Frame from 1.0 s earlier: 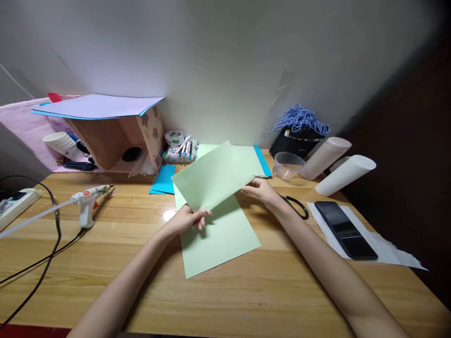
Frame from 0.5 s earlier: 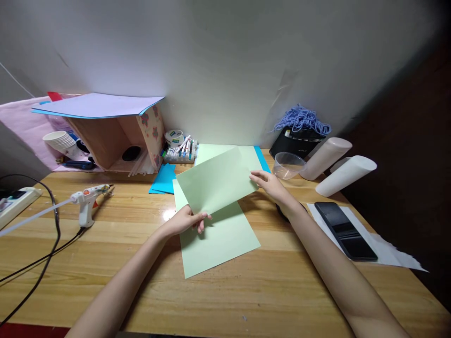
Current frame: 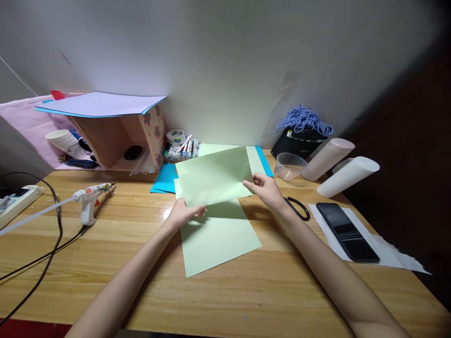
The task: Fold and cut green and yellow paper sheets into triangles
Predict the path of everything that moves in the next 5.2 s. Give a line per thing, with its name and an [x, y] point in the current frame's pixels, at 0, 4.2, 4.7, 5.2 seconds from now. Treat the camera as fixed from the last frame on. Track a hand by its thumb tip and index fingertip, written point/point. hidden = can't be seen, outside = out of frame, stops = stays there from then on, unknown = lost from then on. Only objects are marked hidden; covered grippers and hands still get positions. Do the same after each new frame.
creased light green paper sheet: [214, 177] [215, 192] [214, 194] [208, 179]
left hand: [206, 207]/[204, 211] [196, 196]/[198, 196] [196, 196]/[198, 196] [191, 190]/[192, 188]

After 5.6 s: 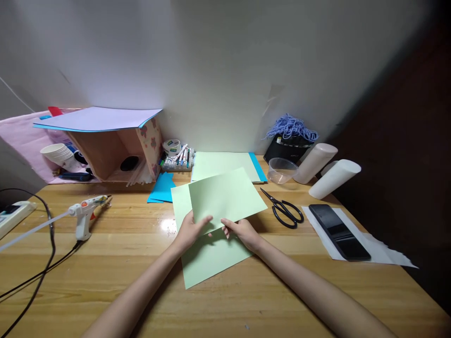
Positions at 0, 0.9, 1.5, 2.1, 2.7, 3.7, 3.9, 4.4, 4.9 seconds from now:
creased light green paper sheet: [225, 199] [216, 212] [222, 202] [213, 203] [215, 216] [222, 241] stops
left hand: [213, 216]/[211, 213] [197, 225]/[194, 221] [202, 211]/[198, 200] [186, 206]/[180, 191] [170, 202]/[165, 187] [206, 220]/[211, 208] [209, 219]/[211, 205] stops
right hand: [221, 220]/[223, 232] [242, 201]/[238, 202] [237, 207]/[238, 209] [233, 218]/[233, 224] [252, 203]/[254, 202] [245, 200]/[244, 190] [245, 201]/[243, 192] [248, 206]/[241, 197] [251, 208]/[243, 201]

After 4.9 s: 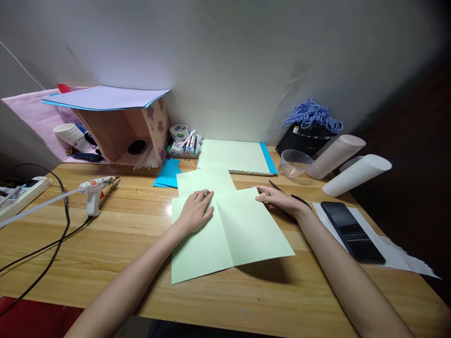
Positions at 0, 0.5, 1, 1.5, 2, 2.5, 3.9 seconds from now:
creased light green paper sheet: [225, 230] [217, 215] [219, 217] [219, 216] [221, 209] [223, 210] [225, 196]
right hand: [258, 199]/[249, 192] [251, 191]/[251, 188] [252, 193]/[250, 184] [255, 197]/[251, 190] [253, 189]/[256, 192] [257, 193]/[254, 182] [255, 190]/[252, 186]

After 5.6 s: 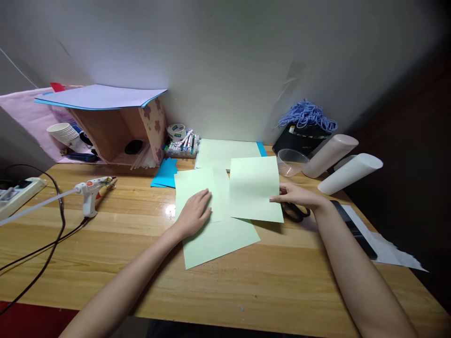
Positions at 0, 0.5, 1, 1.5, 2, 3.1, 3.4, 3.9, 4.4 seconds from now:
creased light green paper sheet: [255, 189] [236, 198] [245, 186] [231, 192] [223, 198] [217, 202] [217, 196] [263, 161] [250, 168]
full light green paper sheet: [217, 237] [217, 237] [217, 237] [217, 237] [217, 237] [217, 237] [217, 237] [216, 218] [219, 218]
left hand: [208, 206]/[211, 192] [187, 195]/[174, 185] [187, 195]/[177, 184] [184, 191]/[176, 180] [186, 189]/[188, 188] [206, 200]/[205, 191] [205, 198]/[206, 188] [188, 191]/[182, 183] [194, 190]/[193, 195]
right hand: [271, 200]/[262, 194] [251, 197]/[249, 194] [259, 190]/[256, 186] [249, 195]/[243, 193] [243, 202]/[236, 197] [235, 208]/[235, 209] [237, 198]/[236, 195] [265, 178]/[269, 179] [259, 182]/[261, 184]

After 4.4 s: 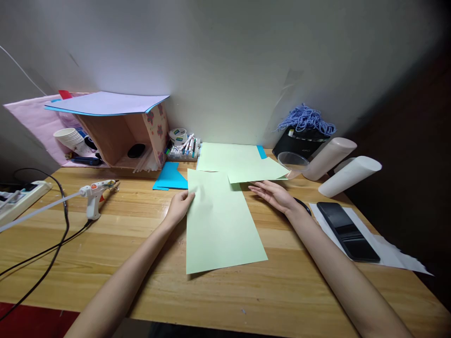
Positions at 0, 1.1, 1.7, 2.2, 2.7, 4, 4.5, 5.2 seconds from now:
full light green paper sheet: [221, 219] [220, 184] [226, 200] [215, 201] [214, 205] [223, 218] stops
left hand: [196, 193]/[195, 197] [186, 186]/[187, 184] [195, 198]/[185, 182] [196, 199]/[200, 190] [210, 202]/[211, 200] [215, 208]/[213, 195] stops
right hand: [260, 184]/[262, 186] [248, 199]/[242, 188] [260, 193]/[263, 196] [239, 226]/[235, 189] [226, 225]/[218, 207] [231, 206]/[229, 203] stops

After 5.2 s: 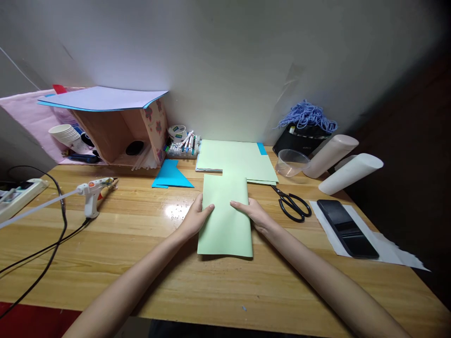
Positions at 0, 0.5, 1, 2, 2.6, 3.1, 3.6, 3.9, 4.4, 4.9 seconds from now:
full light green paper sheet: [225, 215] [219, 212] [215, 209] [215, 210] [216, 212] [216, 212] [215, 213] [215, 214] [213, 206] [220, 200]
left hand: [215, 204]/[214, 193] [209, 201]/[207, 193] [208, 198]/[208, 199] [205, 196]/[205, 201] [204, 196]/[206, 202] [205, 196]/[204, 204] [205, 197]/[206, 203] [206, 197]/[207, 203] [203, 194]/[204, 200] [209, 200]/[211, 202]
right hand: [232, 203]/[230, 200] [233, 203]/[229, 200] [234, 201]/[230, 197] [233, 202]/[229, 198] [235, 198]/[233, 200] [238, 195]/[237, 198] [240, 194]/[238, 196] [244, 189]/[242, 197] [238, 195]/[230, 204] [233, 199]/[231, 202]

